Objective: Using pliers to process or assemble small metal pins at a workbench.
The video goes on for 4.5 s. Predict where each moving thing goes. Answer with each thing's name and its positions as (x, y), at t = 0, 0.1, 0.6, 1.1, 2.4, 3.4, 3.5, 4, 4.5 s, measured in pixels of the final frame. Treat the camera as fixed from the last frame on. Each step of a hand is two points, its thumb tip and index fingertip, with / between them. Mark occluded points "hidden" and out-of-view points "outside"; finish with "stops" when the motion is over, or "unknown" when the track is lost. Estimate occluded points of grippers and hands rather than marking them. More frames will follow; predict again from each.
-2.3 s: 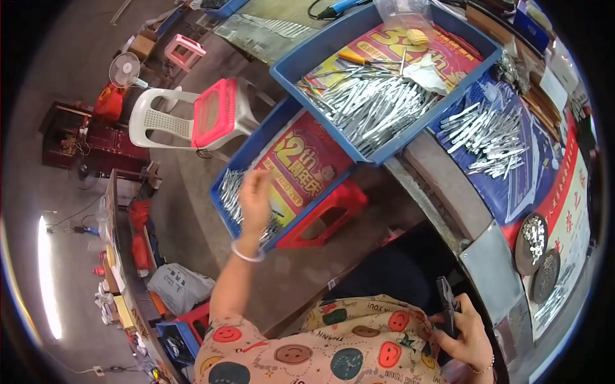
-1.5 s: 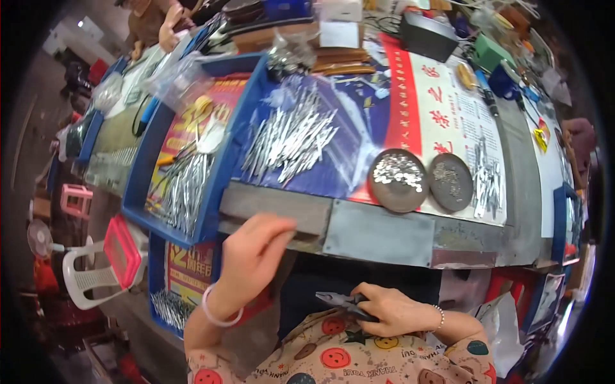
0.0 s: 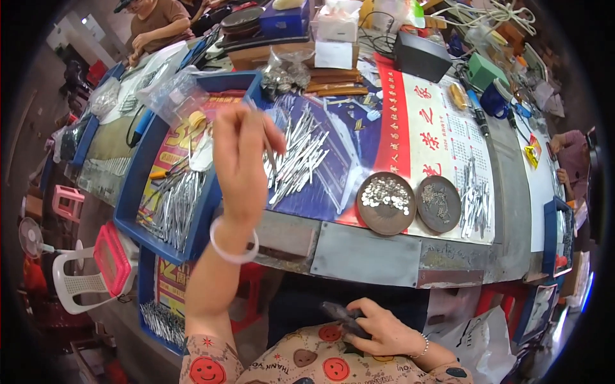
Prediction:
dark combination pliers: (346, 319) (352, 313) (404, 308) (358, 267) (346, 298) (334, 306) (341, 310) (332, 315) (324, 318)
thin silver metal pin: (270, 154) (263, 206) (308, 247) (301, 248) (310, 280) (305, 288) (311, 289) hidden hidden
left hand: (255, 116)/(257, 120) (281, 194)/(282, 191) (308, 250)/(310, 243) (300, 252)/(302, 248) (307, 274)/(309, 278) (300, 284)/(301, 283) (307, 286)/(308, 287) (140, 320)/(141, 320) (125, 309)/(127, 305)
right hand: (350, 340)/(356, 331) (352, 335)/(361, 327) (364, 307)/(378, 294) (359, 298)/(377, 286) (353, 334)/(359, 311) (349, 342)/(351, 332) (356, 345)/(341, 340) (344, 339)/(350, 328) (338, 341)/(340, 329)

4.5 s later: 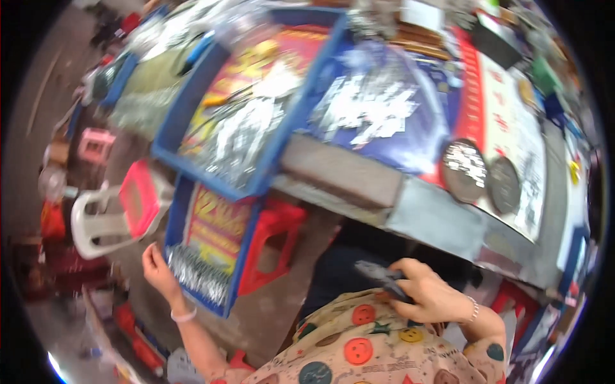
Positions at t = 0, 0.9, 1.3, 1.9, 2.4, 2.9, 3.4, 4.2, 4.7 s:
dark combination pliers: (386, 279) (412, 286) (425, 279) (430, 210) (432, 242) (425, 255) (424, 253) (415, 257) (414, 261)
thin silver metal pin: hidden hidden (404, 130) (398, 169) (392, 199) (403, 233) (404, 232) (396, 236) (390, 232)
left hand: (153, 248)/(155, 244) (391, 104)/(383, 98) (404, 132)/(402, 127) (403, 197)/(402, 191) (387, 195)/(390, 197) (400, 225)/(402, 230) (404, 224)/(403, 228) (396, 229)/(393, 234) (391, 226)/(389, 231)
right hand: (396, 308)/(398, 295) (415, 310)/(415, 300) (423, 304)/(431, 297) (436, 246)/(452, 233) (433, 276)/(445, 258) (432, 291)/(445, 276) (439, 279)/(447, 269) (421, 290)/(435, 276) (418, 294)/(428, 278)

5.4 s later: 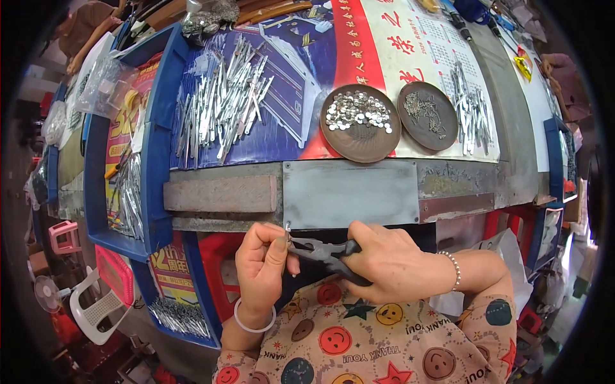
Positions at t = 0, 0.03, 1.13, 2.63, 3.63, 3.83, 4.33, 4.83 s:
dark combination pliers: (332, 256) (332, 256) (313, 275) (312, 210) (338, 243) (342, 241) (338, 248) (338, 245)
left hand: (281, 239)/(283, 243) (280, 238)/(282, 242) (146, 312)/(144, 308) (261, 205)/(257, 198) (277, 239)/(283, 236) (286, 238)/(290, 237) (280, 231)/(283, 232) (283, 238)/(286, 238)
right hand: (352, 284)/(362, 271) (351, 286)/(362, 274) (334, 298)/(329, 287) (340, 245)/(342, 224) (365, 278)/(372, 257) (370, 271)/(376, 253) (353, 289)/(356, 256) (358, 274)/(366, 261)

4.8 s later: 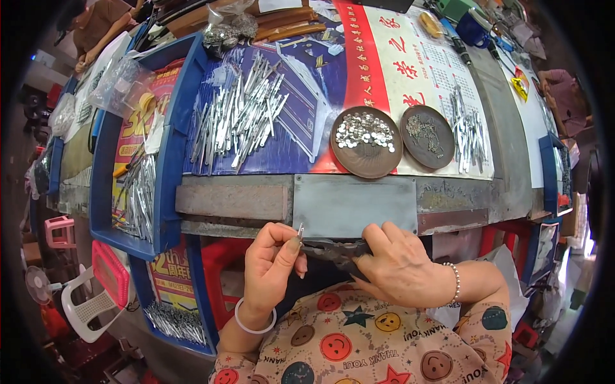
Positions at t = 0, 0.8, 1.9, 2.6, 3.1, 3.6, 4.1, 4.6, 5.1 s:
dark combination pliers: (343, 252) (327, 276) (360, 276) (351, 235) (328, 204) (334, 214) (337, 241) (338, 249) (335, 251)
thin silver metal pin: (299, 239) (152, 324) hidden hidden hidden hidden hidden hidden hidden
thin silver metal pin: hidden hidden hidden (263, 184) (276, 201) (277, 207) (280, 236) (294, 241) (289, 237)
left hand: (294, 240)/(296, 241) (151, 323)/(151, 321) (272, 111)/(258, 113) (256, 197)/(259, 173) (271, 206)/(271, 194) (272, 209)/(272, 203) (272, 231)/(280, 230) (291, 237)/(295, 239) (286, 233)/(288, 235)
right hand: (361, 279)/(369, 267) (346, 301)/(340, 287) (370, 298)/(372, 291) (355, 270)/(360, 257) (333, 241)/(339, 227) (329, 241)/(346, 229) (356, 276)/(363, 253) (365, 272)/(375, 263) (352, 286)/(367, 266)

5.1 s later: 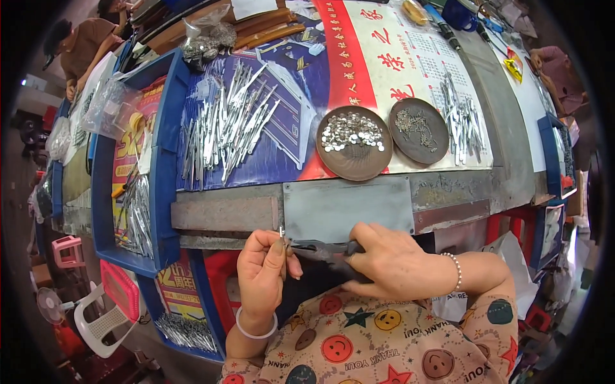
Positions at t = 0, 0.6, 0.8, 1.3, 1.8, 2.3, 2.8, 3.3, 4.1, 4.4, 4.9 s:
dark combination pliers: (332, 256) (330, 259) (326, 263) (343, 273) (327, 281) (319, 283) (325, 292) (354, 276) (375, 259) (318, 232) (333, 244)
thin silver metal pin: (283, 246) (285, 248) (283, 245) (260, 267) (161, 332) (169, 337) hidden hidden hidden hidden hidden
thin silver metal pin: hidden hidden hidden hidden hidden hidden hidden hidden (263, 219) (262, 216) (274, 243)
left hand: (279, 243)/(283, 244) (281, 247)/(284, 250) (278, 246)/(281, 249) (250, 275)/(264, 268) (161, 329)/(159, 327) (167, 340)/(165, 338) (230, 230)/(230, 219) (270, 116)/(263, 115) (260, 220)/(260, 209) (259, 222)/(258, 214) (264, 236)/(273, 235)
right hand: (351, 290)/(365, 269) (355, 281)/(365, 270) (347, 292)/(357, 281) (359, 307)/(351, 294) (344, 303)/(340, 295) (333, 306)/(338, 296) (340, 315)/(342, 299) (366, 298)/(368, 288) (331, 271)/(340, 249) (318, 255)/(330, 239) (359, 280)/(359, 251)

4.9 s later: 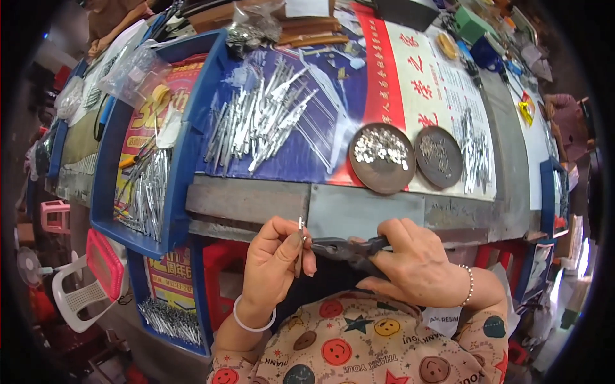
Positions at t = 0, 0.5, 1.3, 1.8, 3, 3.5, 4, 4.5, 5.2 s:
dark combination pliers: (352, 251) (363, 258) (360, 259) (351, 260) (331, 289) (328, 289) (356, 292) (357, 285) (369, 248)
thin silver metal pin: (301, 242) (327, 252) (312, 244) (315, 246) (180, 334) hidden hidden hidden hidden
thin silver metal pin: hidden hidden hidden hidden hidden hidden hidden (296, 80) (311, 194)
left hand: (292, 234)/(300, 234) (325, 245)/(328, 247) (309, 236)/(313, 240) (311, 244)/(313, 247) (181, 333)/(178, 329) (187, 331)/(183, 326) (308, 111)/(301, 102) (294, 63)/(292, 68) (311, 197)/(321, 185)
right hand: (371, 287)/(375, 260) (388, 288)/(396, 269) (374, 299)/(375, 274) (373, 284)/(378, 273) (348, 313)/(340, 306) (346, 315)/(342, 304) (370, 316)/(368, 303) (371, 309)/(368, 297) (367, 278)/(369, 269)

